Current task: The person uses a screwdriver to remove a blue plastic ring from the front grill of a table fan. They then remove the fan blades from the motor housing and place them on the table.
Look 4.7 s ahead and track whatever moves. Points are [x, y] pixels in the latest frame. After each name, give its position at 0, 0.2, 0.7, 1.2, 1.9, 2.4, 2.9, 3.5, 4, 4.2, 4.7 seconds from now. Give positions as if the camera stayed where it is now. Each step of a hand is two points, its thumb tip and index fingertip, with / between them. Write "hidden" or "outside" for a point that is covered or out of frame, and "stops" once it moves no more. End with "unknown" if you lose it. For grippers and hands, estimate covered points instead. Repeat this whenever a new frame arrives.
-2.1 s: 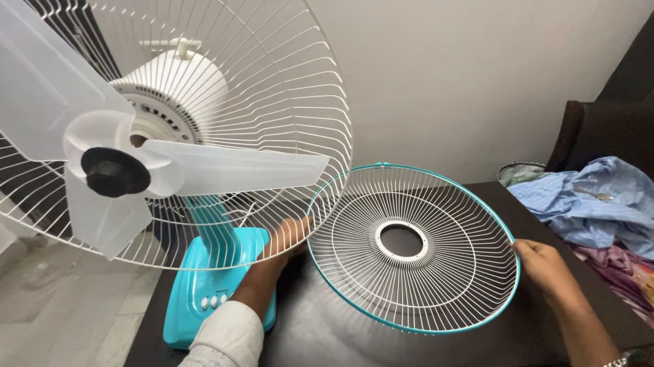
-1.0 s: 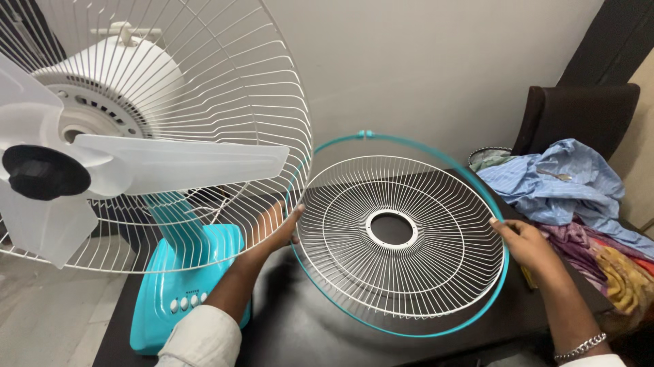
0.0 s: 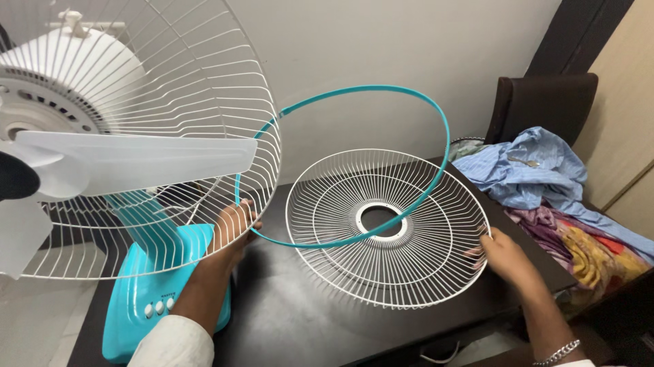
blue plastic ring: [343, 167] [357, 170] [379, 185] [397, 180] [428, 216] [437, 225] [399, 225] [389, 254] [349, 235] [359, 234] [369, 235]
white wire front fan grill: [380, 221] [393, 215] [403, 213] [405, 213] [405, 213] [418, 211] [411, 215] stops
yellow screwdriver: [490, 246] [490, 246] [490, 246] [511, 246] [544, 237] [573, 232] [522, 206] [463, 202] [456, 338] outside [425, 319]
left hand: [247, 199]/[253, 202] [252, 199]/[259, 202] [269, 203]/[276, 206] [286, 205]/[294, 207] [314, 210]/[320, 217] [328, 213]/[329, 215] [284, 225]/[289, 224] [250, 270]/[260, 259] [277, 288]/[273, 278] [300, 294]/[303, 283] [293, 277]/[297, 268]
right hand: [482, 234]/[472, 235] [494, 232]/[484, 236] [511, 227]/[509, 233] [514, 258]/[519, 249] [546, 233]/[518, 239] [566, 219]/[542, 222] [504, 203]/[499, 203] [474, 173]/[470, 172] [469, 269]/[469, 264] [415, 319]/[427, 283] [437, 277]/[450, 278]

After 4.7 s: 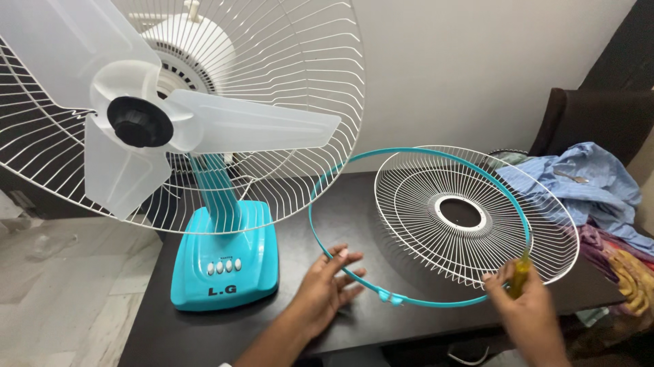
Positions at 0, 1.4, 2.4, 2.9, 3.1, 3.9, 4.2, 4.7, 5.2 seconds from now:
blue plastic ring: [420, 226] [351, 181] [343, 179] [343, 178] [349, 180] [399, 97] [346, 104] [344, 156] [381, 179]
yellow screwdriver: [522, 269] [437, 191] [384, 247] [384, 239] [395, 234] [413, 214] [396, 221] [412, 178] [456, 199]
left hand: [346, 255]/[346, 249] [353, 236]/[354, 232] [351, 234]/[347, 220] [351, 228]/[354, 217] [362, 226]/[366, 215] [373, 188]/[378, 180] [367, 189]/[372, 180] [375, 183]/[370, 174] [387, 238]/[375, 250]
right hand: [484, 276]/[497, 278] [428, 196]/[430, 203] [377, 253]/[377, 240] [386, 247]/[382, 245] [388, 242]/[387, 250] [409, 191]/[398, 196] [392, 190]/[383, 197] [394, 167]/[392, 169] [434, 192]/[440, 189]

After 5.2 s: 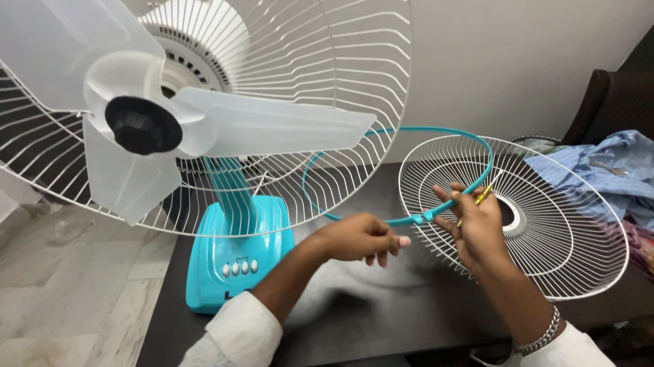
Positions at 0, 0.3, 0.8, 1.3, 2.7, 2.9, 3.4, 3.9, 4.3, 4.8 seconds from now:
blue plastic ring: [398, 175] [392, 183] [366, 172] [370, 172] [366, 173] [366, 172] [368, 174] [371, 171] [363, 170] [356, 169]
yellow screwdriver: [480, 198] [459, 226] [392, 232] [367, 241] [375, 237] [375, 237] [370, 237] [375, 231] stops
left hand: [405, 241]/[390, 253] [396, 249]/[395, 216] [358, 236]/[357, 220] [333, 236]/[337, 219] [332, 239]/[334, 223] [333, 239]/[335, 222] [330, 241]/[333, 227] [333, 235]/[343, 216] [336, 235]/[346, 217] [336, 230]/[346, 211]
right hand: [457, 191]/[463, 187] [431, 224]/[442, 214] [394, 241]/[387, 238] [364, 248]/[361, 239] [370, 245]/[377, 238] [371, 244]/[376, 241] [378, 238]/[374, 238] [382, 236]/[376, 232] [384, 233]/[377, 231] [378, 243]/[376, 233]

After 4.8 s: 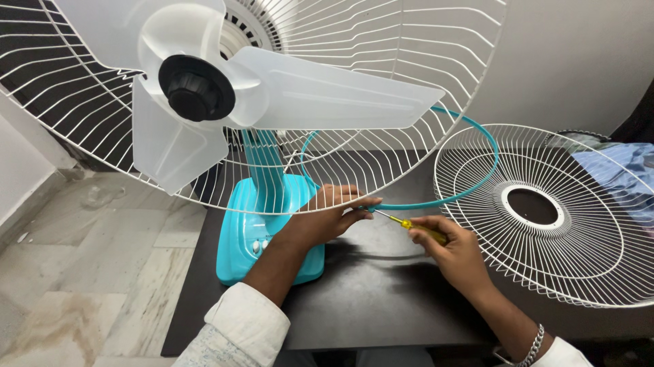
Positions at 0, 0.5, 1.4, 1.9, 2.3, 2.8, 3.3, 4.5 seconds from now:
blue plastic ring: [400, 156] [402, 156] [404, 158] [401, 158] [408, 158] [410, 161] [412, 163] [475, 174]
left hand: [372, 218]/[385, 199] [374, 221]/[385, 203] [374, 223]/[385, 206] [373, 223]/[385, 205] [374, 227]/[388, 211] [373, 228]/[384, 214] [374, 225]/[384, 208] [374, 225]/[383, 209]
right hand: [414, 235]/[412, 224] [416, 231]/[412, 224] [419, 235]/[411, 222] [409, 240]/[407, 229] [417, 230]/[411, 241] [419, 228]/[402, 245] [415, 237]/[410, 226] [421, 232]/[400, 243]

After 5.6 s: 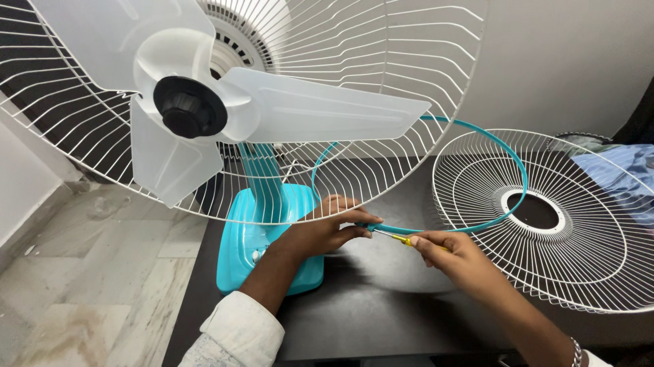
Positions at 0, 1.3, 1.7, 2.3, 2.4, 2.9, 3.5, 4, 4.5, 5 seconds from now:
blue plastic ring: [419, 174] [401, 169] stops
right hand: [414, 242]/[406, 250] [415, 246]/[408, 234] [410, 251]/[410, 233] [418, 237]/[422, 235] [415, 242]/[423, 236] [419, 244]/[422, 232] [413, 250]/[427, 239] [418, 242]/[421, 236] stops

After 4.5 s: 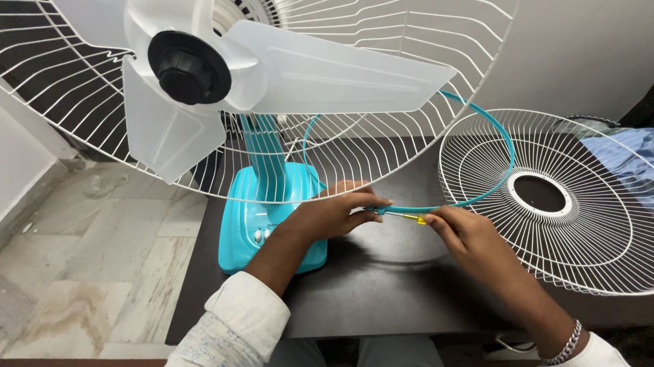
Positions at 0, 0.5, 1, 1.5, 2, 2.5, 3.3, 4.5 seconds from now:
right hand: [424, 225]/[429, 221] [427, 227]/[428, 219] [423, 229]/[418, 223] [427, 228]/[426, 215] [433, 228]/[424, 220] [430, 228]/[422, 233] [424, 230]/[421, 227] [425, 233]/[421, 226]

